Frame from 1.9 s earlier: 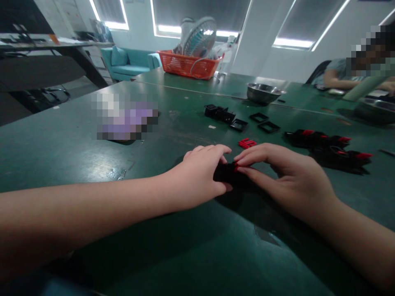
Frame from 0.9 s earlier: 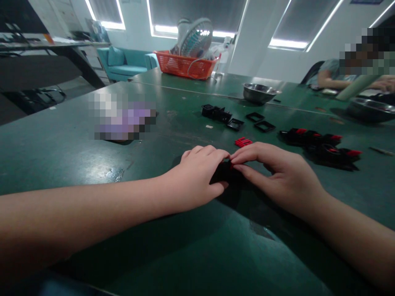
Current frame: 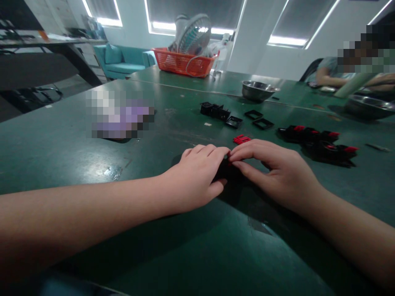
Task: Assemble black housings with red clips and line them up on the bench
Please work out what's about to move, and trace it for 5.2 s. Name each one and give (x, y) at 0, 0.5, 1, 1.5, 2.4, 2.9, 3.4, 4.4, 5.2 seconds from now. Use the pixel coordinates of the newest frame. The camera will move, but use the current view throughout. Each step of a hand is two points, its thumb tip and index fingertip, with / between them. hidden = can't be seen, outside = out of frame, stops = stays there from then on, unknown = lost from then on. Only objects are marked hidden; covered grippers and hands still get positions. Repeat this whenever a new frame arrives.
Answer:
black plastic housing: (223, 168) (223, 168) (223, 169) (223, 169) (222, 167) (220, 164) (224, 160) (229, 153) (236, 145)
red plastic clip: (230, 157) (230, 158) (229, 157) (229, 156) (227, 158) (226, 158) (228, 155) (238, 148) (247, 146)
left hand: (222, 179)/(228, 159) (222, 180)/(228, 160) (222, 179)/(228, 159) (223, 179)/(229, 159) (222, 180)/(230, 156) (219, 178)/(227, 149) (217, 172)/(217, 156) (231, 174)/(231, 147) (225, 166)/(228, 142)
right hand: (237, 164)/(231, 166) (238, 165)/(230, 168) (237, 165)/(230, 168) (239, 164)/(232, 169) (241, 167)/(233, 171) (237, 176)/(231, 165) (235, 181)/(234, 164) (244, 176)/(237, 154) (249, 157)/(252, 149)

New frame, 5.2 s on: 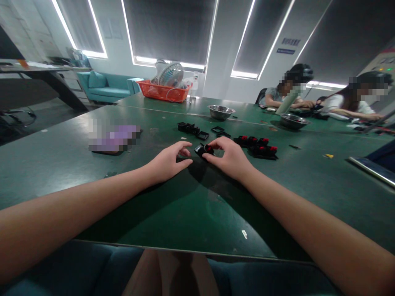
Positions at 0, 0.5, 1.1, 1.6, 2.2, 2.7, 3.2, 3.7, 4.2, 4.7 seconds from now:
black plastic housing: (202, 150) (242, 148) (243, 149) (244, 148) (244, 149) (247, 149) stops
red plastic clip: (209, 150) hidden hidden hidden hidden (251, 146) stops
left hand: (191, 161)/(192, 147) (191, 162)/(193, 149) (192, 162)/(193, 150) (191, 162)/(193, 150) (191, 163)/(193, 151) (191, 163)/(192, 150) (191, 161)/(192, 150) (189, 161)/(192, 148) (189, 158)/(191, 149) (187, 152)/(191, 145)
right hand: (205, 155)/(207, 150) (234, 143)/(246, 146) (235, 147)/(249, 149) (239, 146)/(256, 146) (235, 146)/(253, 144) unknown

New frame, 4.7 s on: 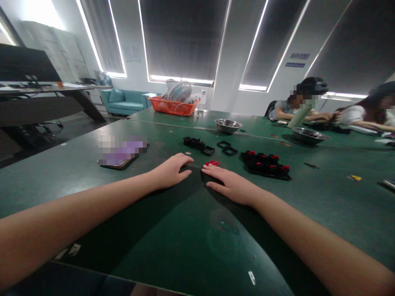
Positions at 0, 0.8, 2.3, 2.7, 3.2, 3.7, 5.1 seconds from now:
black plastic housing: (188, 141) (190, 143) hidden (183, 151) (183, 154) (184, 155) (192, 163)
left hand: (190, 171)/(194, 163) (189, 147)/(189, 137) unknown

